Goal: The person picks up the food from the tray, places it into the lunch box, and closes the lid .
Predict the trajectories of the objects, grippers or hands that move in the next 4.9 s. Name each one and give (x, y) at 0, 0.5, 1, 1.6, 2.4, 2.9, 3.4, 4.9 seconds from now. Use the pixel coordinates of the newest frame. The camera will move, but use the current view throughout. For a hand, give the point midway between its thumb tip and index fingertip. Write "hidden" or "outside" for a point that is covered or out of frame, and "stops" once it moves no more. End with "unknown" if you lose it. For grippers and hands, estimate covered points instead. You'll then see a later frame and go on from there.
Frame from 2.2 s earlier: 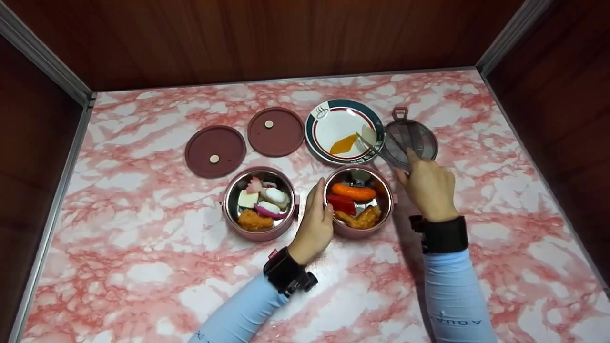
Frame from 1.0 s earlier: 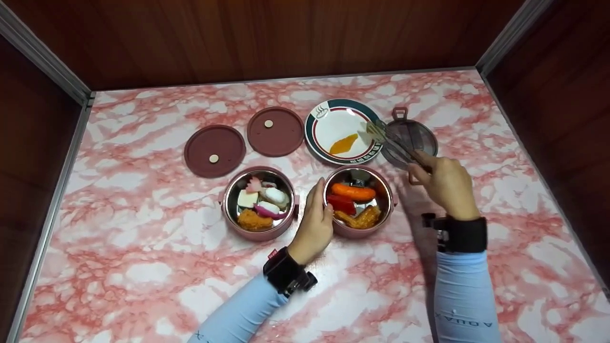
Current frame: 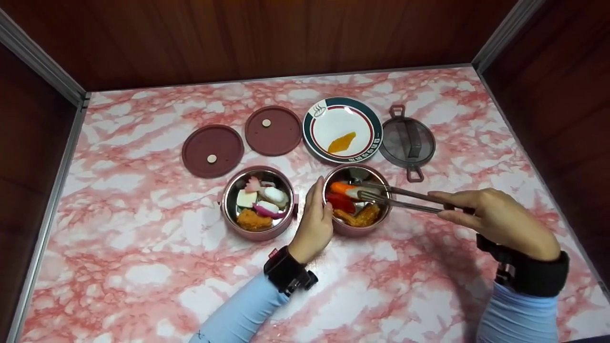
metal tongs: (400, 198) (395, 196) (402, 200) (399, 202) (401, 207) (398, 158) (377, 135) (374, 126)
pale white food slice: (357, 193) (354, 187) (358, 200) (359, 201) (355, 210) stops
right hand: (438, 202) (422, 199) (434, 201) (427, 202) (431, 205) (425, 166) (396, 134) (399, 127)

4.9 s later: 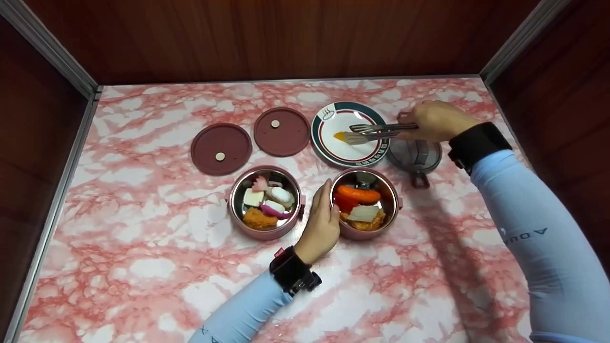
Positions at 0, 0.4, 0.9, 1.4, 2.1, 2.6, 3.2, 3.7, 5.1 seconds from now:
metal tongs: (383, 131) (389, 127) (406, 147) (411, 194) (409, 206) (413, 164) (401, 143) (386, 142) (362, 139)
orange-yellow food slice: (346, 137) (351, 133) (360, 145) (361, 188) (367, 198) stops
right hand: (407, 133) (417, 131) (438, 150) (438, 198) (434, 209) (441, 175) (426, 155) (410, 151) (380, 158)

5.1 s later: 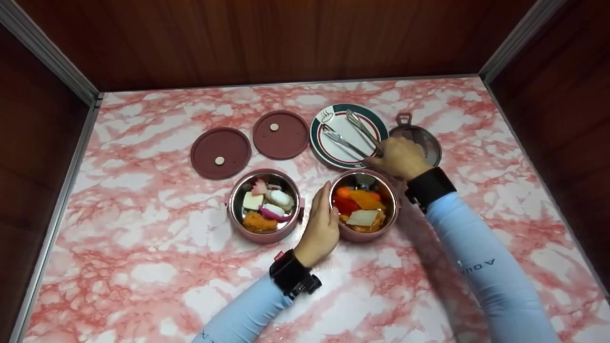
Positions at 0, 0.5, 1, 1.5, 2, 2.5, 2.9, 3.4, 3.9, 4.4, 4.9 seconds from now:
maroon round lid: (221, 153) (221, 153) (221, 153) (221, 153) (221, 153) (221, 153) (221, 153) (221, 153) (212, 153) (223, 148) (257, 170)
left hand: (337, 191) (337, 191) (337, 191) (337, 191) (335, 179) (216, 143) (195, 154) (199, 148) (189, 146) (192, 136) (228, 151)
right hand: (379, 160) (380, 157) (409, 129) (415, 149) (403, 163) (384, 176) (386, 179) (385, 179) (385, 178) (394, 165) (356, 174)

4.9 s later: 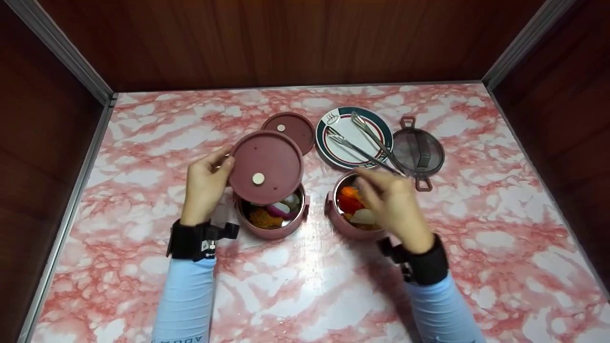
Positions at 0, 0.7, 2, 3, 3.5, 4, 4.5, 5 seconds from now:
maroon round lid: (265, 167) (269, 162) (272, 191) (271, 198) stops
left hand: (237, 148) (244, 156) (252, 184) (250, 191) (251, 188) (256, 192) stops
right hand: (361, 172) (315, 165) (309, 181) (306, 186) (296, 192) (294, 195) stops

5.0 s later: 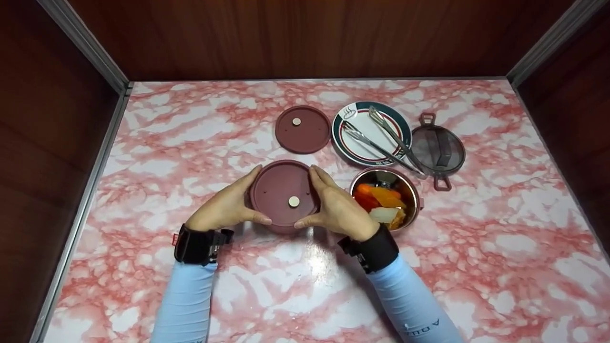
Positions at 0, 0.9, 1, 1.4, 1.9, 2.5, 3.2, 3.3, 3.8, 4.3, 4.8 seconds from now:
maroon round lid: (303, 130) (303, 130) (303, 130) (303, 130) (303, 130) (303, 130) (303, 130) (303, 130) (303, 130) (299, 125) (324, 116)
left hand: (273, 188) (278, 194) (278, 193) (280, 191) (278, 195) (280, 193) (265, 152) (268, 141) (283, 130) (278, 124) (296, 113)
right hand: (308, 192) (308, 190) (308, 190) (311, 190) (313, 190) (313, 190) (365, 165) (376, 160) (401, 155) (414, 154) (423, 153)

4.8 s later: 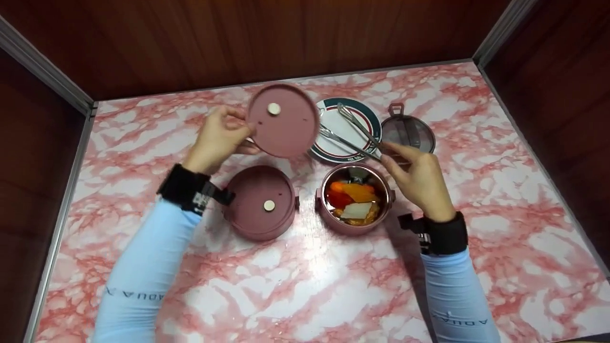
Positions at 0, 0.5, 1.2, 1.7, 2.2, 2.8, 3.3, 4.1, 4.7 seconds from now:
maroon round lid: (283, 120) (342, 168) (362, 188) (358, 196) stops
left hand: (257, 120) (311, 164) (334, 181) (332, 187) (330, 185) (345, 188) stops
right hand: (387, 147) (391, 147) (393, 173) (388, 183) (387, 183) (387, 182) (383, 188) (381, 187) (384, 181)

